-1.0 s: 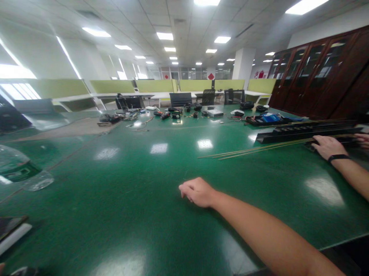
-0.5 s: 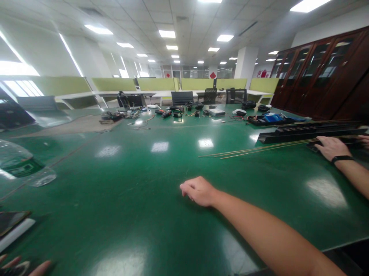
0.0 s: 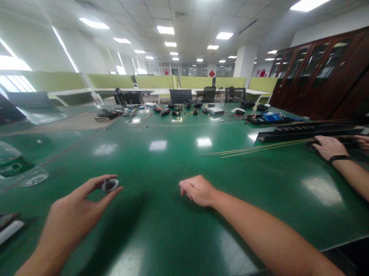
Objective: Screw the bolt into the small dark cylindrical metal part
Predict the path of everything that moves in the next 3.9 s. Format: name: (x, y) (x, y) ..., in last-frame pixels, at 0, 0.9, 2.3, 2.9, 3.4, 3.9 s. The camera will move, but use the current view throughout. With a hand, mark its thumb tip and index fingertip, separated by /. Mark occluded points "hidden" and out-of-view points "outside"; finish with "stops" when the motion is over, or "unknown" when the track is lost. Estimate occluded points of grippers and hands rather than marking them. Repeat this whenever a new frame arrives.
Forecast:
small dark cylindrical metal part: (110, 185) (178, 179) stops
left hand: (118, 188)/(112, 178) (180, 181)/(183, 174) (182, 183)/(182, 176) (183, 185)/(184, 176) (181, 182)/(182, 174) (182, 183)/(184, 177)
right hand: (180, 183)/(183, 197) (189, 183)/(188, 177) (173, 220)/(163, 186) (173, 224)/(157, 201) (192, 181)/(186, 169) (186, 181)/(183, 179)

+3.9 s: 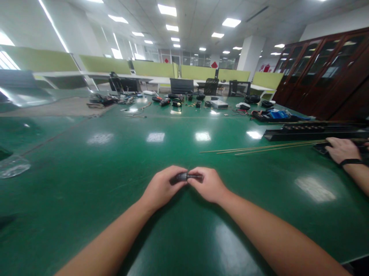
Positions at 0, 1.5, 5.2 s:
small dark cylindrical metal part: (180, 178) (177, 174) outside
right hand: (189, 180)/(186, 177) (191, 176)/(190, 175) (179, 205)/(183, 200)

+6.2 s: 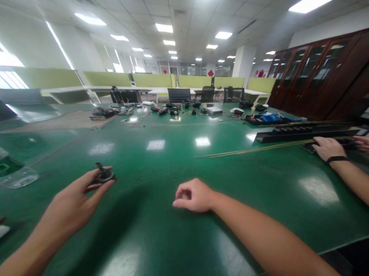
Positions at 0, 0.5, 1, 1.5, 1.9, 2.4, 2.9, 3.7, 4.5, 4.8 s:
small dark cylindrical metal part: (143, 192) (170, 177) (173, 180) stops
thin metal bolt: hidden (175, 168) (181, 172) (185, 180) stops
right hand: (173, 207)/(178, 203) (184, 182)/(183, 173) (184, 185)/(182, 171) (184, 185)/(182, 172) (184, 185)/(183, 179) (183, 185)/(181, 178) (182, 185)/(180, 183) stops

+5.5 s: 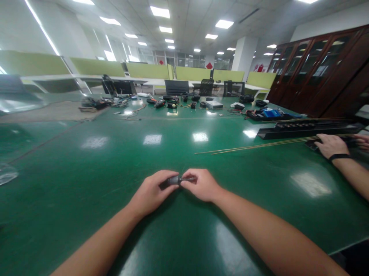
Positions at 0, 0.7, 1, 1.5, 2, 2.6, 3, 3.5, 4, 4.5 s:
small dark cylindrical metal part: (172, 181) (172, 181) (172, 180) (172, 179) (172, 179) (171, 178) (171, 178) (169, 178) (168, 175) (166, 173)
thin metal bolt: (187, 179) (187, 179) (187, 178) (187, 178) (187, 177) (186, 177) (186, 177) (184, 176) (183, 174) (181, 172)
left hand: (177, 186)/(179, 176) (177, 185)/(179, 176) (177, 185)/(179, 175) (176, 184)/(178, 175) (176, 184)/(178, 174) (177, 183)/(178, 174) (176, 184)/(177, 173) (175, 183)/(175, 172) (174, 180)/(174, 170) (172, 178)/(171, 169)
right hand: (182, 183)/(181, 182) (182, 183)/(182, 182) (183, 182)/(182, 182) (183, 182)/(182, 181) (183, 181)/(183, 181) (183, 180)/(183, 181) (183, 181)/(183, 181) (184, 179)/(183, 179) (185, 176)/(185, 176) (186, 174)/(187, 173)

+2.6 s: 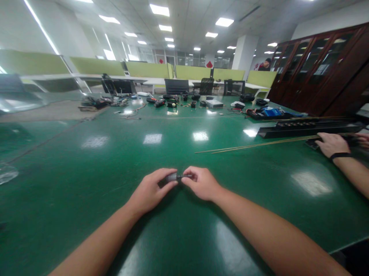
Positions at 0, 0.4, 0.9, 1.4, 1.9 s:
left hand: (176, 182)/(177, 173) (175, 183)/(177, 172) (174, 182)/(175, 171) (174, 179)/(174, 169) (172, 177)/(171, 168)
right hand: (183, 179)/(183, 180) (183, 180)/(183, 180) (183, 178)/(183, 178) (185, 175)/(185, 175) (186, 173)/(187, 172)

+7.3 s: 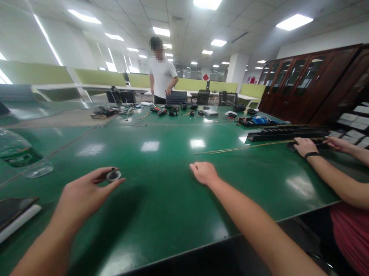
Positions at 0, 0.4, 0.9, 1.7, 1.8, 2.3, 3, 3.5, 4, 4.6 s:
small dark cylindrical metal part: (114, 176) (168, 167) (173, 171) (175, 172) (174, 173) (176, 174) (177, 173) (177, 173) stops
thin metal bolt: hidden (173, 163) (180, 169) (187, 171) stops
left hand: (123, 176)/(115, 172) (174, 170)/(173, 164) (176, 174)/(178, 168) (179, 178)/(181, 167) (179, 178)/(179, 170) (180, 178)/(180, 172) (182, 177)/(181, 171) (180, 176)/(181, 171) stops
right hand: (191, 164)/(196, 171) (191, 165)/(197, 171) (191, 169)/(194, 172) (190, 171)/(193, 173) (189, 171)/(193, 173) (186, 176)/(185, 170) (186, 175)/(184, 174) (186, 176)/(186, 173) (188, 174)/(188, 172) (189, 173)/(190, 172)

